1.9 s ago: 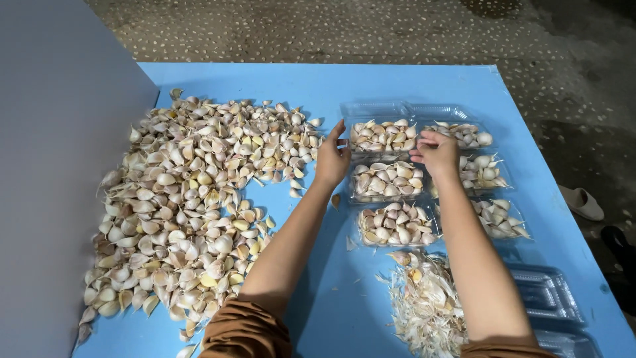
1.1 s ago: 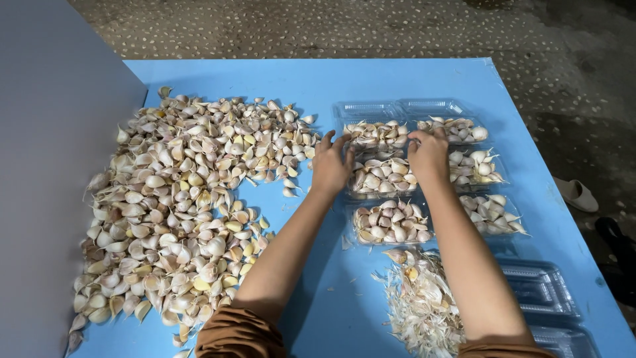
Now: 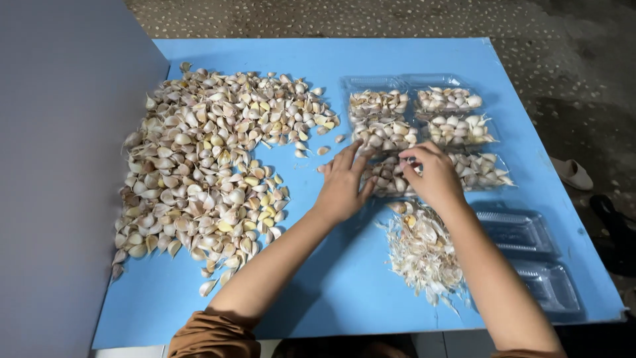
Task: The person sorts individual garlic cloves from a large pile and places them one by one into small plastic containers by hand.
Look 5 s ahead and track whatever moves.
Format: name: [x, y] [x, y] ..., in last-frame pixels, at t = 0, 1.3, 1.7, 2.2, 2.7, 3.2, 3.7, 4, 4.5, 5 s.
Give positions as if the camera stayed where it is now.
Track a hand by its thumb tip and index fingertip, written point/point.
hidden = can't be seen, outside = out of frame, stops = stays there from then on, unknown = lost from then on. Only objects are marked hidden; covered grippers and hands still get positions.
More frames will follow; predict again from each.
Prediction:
clear plastic clamshell container: [522, 259] [509, 259] [510, 258] [510, 257] [509, 256] [509, 256] [507, 255] [506, 254] [508, 257] [511, 259]
left hand: [375, 179]/[372, 152] [509, 318]/[516, 310] [513, 318]/[517, 310] [511, 320]/[516, 309] [509, 313]/[506, 310] [506, 321]/[507, 311] [505, 323]/[505, 309] [503, 323]/[506, 309] [510, 321]/[509, 312] [517, 317]/[505, 314]
right hand: [404, 165]/[402, 157] [517, 320]/[524, 320] [514, 320]/[521, 321] [511, 319]/[520, 323] [512, 317]/[523, 322] [509, 319]/[520, 324] [505, 320]/[517, 323] [504, 321]/[516, 324] [508, 318]/[522, 324] [515, 319]/[523, 325]

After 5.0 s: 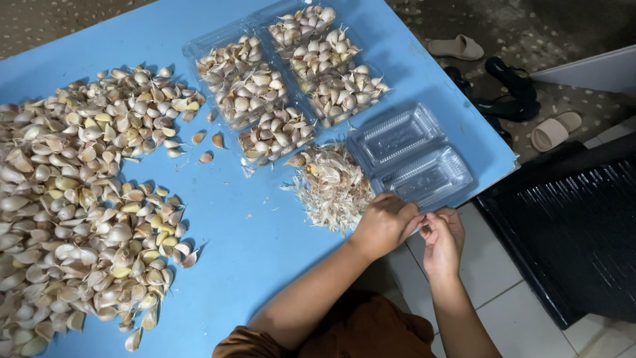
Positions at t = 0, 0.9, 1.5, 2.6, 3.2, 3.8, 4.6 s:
left hand: [418, 215]/[411, 216] [416, 205]/[408, 211] [410, 201]/[418, 197] [418, 211]/[423, 203] [414, 212]/[422, 205] [414, 206]/[418, 202] [351, 177]/[368, 177]
right hand: [428, 213]/[436, 214] [433, 213]/[435, 218] [434, 208]/[442, 210] [430, 210]/[430, 205] [430, 212]/[431, 207] [427, 204]/[443, 199] [425, 207]/[415, 202]

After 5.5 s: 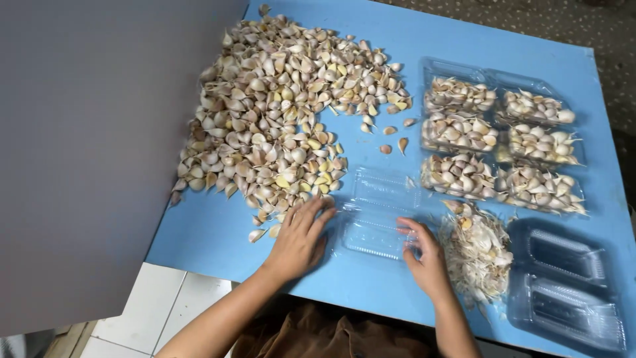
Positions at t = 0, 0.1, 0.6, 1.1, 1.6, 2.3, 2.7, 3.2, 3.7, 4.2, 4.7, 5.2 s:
handful of garlic cloves: hidden hidden hidden hidden [276, 149] [282, 151] [281, 148] [284, 144] [309, 120] [359, 184] [389, 220] [382, 192]
left hand: [320, 238]/[333, 209] [323, 224]/[329, 193] [293, 213]/[280, 178] [285, 203]/[270, 164] [272, 177]/[253, 147] [267, 172]/[253, 150] [266, 172]/[254, 150] [264, 172]/[253, 151] [265, 174]/[256, 152] [293, 199]/[292, 182] [362, 258]/[353, 249] [331, 175]/[326, 153]
right hand: [406, 247]/[399, 222] [400, 248]/[400, 219] [327, 241]/[329, 190] [270, 159]/[275, 125] [267, 179]/[257, 140] [275, 161]/[269, 143] [277, 157]/[270, 146] [278, 145]/[275, 143] [299, 120]/[305, 115] [359, 170]/[362, 167] [387, 214]/[391, 209] [374, 190]/[379, 185]

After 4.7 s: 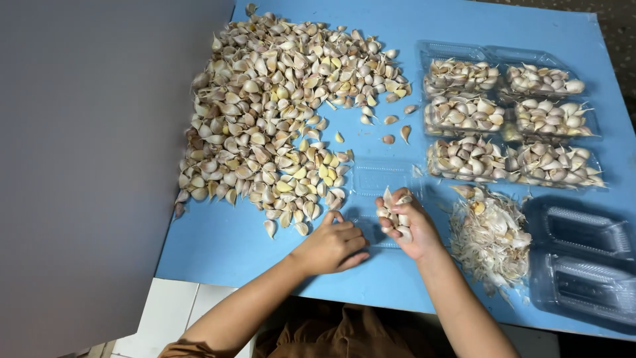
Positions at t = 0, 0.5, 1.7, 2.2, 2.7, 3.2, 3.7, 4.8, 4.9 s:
clear plastic clamshell container: [385, 201] [385, 201] [385, 201] [385, 201] [385, 178] stops
handful of garlic cloves: [396, 214] [385, 186] [391, 188] [389, 189] [392, 185] [387, 192] [387, 191] [395, 198] [394, 198]
left hand: [370, 257]/[361, 248] [331, 173]/[324, 152] [344, 212]/[345, 168] [347, 166]/[344, 157] [370, 208]/[368, 185] [364, 212]/[364, 188] [373, 209]/[370, 195] [366, 193]/[373, 177] [375, 197]/[381, 174]
right hand: [392, 208]/[396, 202] [377, 184]/[381, 179] [385, 180]/[390, 176] [383, 181]/[389, 177] [385, 183]/[391, 178] [377, 197]/[381, 189] [377, 195]/[380, 188] [382, 193]/[379, 191] [381, 193]/[377, 189]

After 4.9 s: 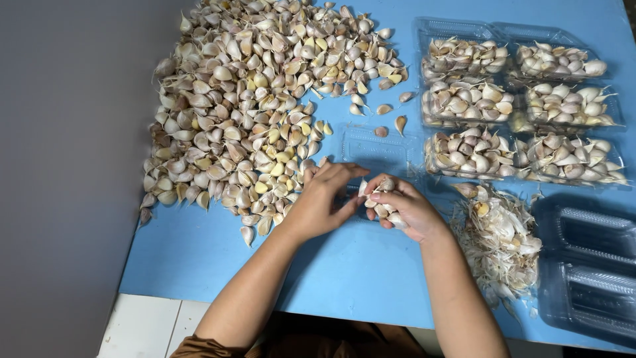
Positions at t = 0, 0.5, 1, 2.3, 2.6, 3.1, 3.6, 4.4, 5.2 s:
handful of garlic cloves: [384, 202] [379, 205] [382, 202] [379, 191] [376, 193] [367, 199] [369, 200] [370, 200] [384, 190]
left hand: [361, 202]/[368, 175] [368, 210]/[371, 180] [361, 205]/[370, 177] [341, 208]/[339, 202] [340, 199]/[343, 191] [342, 204]/[346, 185] [346, 207]/[350, 189] [346, 217]/[342, 211] [350, 191]/[353, 179]
right hand: [369, 196]/[365, 191] [363, 196]/[362, 192] [366, 199]/[361, 188] [364, 199]/[362, 185] [363, 200]/[361, 186] [358, 209]/[353, 190] [357, 208]/[349, 191] [362, 207]/[358, 195] [365, 193]/[366, 180]

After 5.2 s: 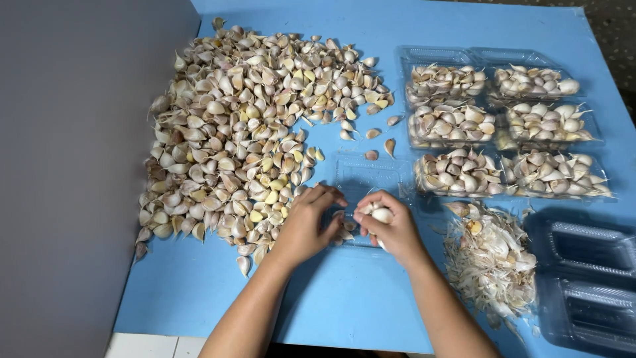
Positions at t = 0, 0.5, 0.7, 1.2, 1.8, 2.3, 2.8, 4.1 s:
left hand: [343, 218]/[345, 206] [396, 258]/[388, 225] [386, 242]/[380, 224] [356, 208]/[349, 180] [365, 223]/[361, 209] [340, 213]/[342, 209] [338, 222]/[337, 209] [351, 226]/[349, 211]
right hand: [358, 219]/[358, 205] [386, 189]/[366, 192] [385, 193]/[363, 193] [375, 199]/[362, 193] [363, 220]/[362, 204] [360, 219]/[373, 208] [366, 214]/[369, 208] [368, 219]/[371, 214]

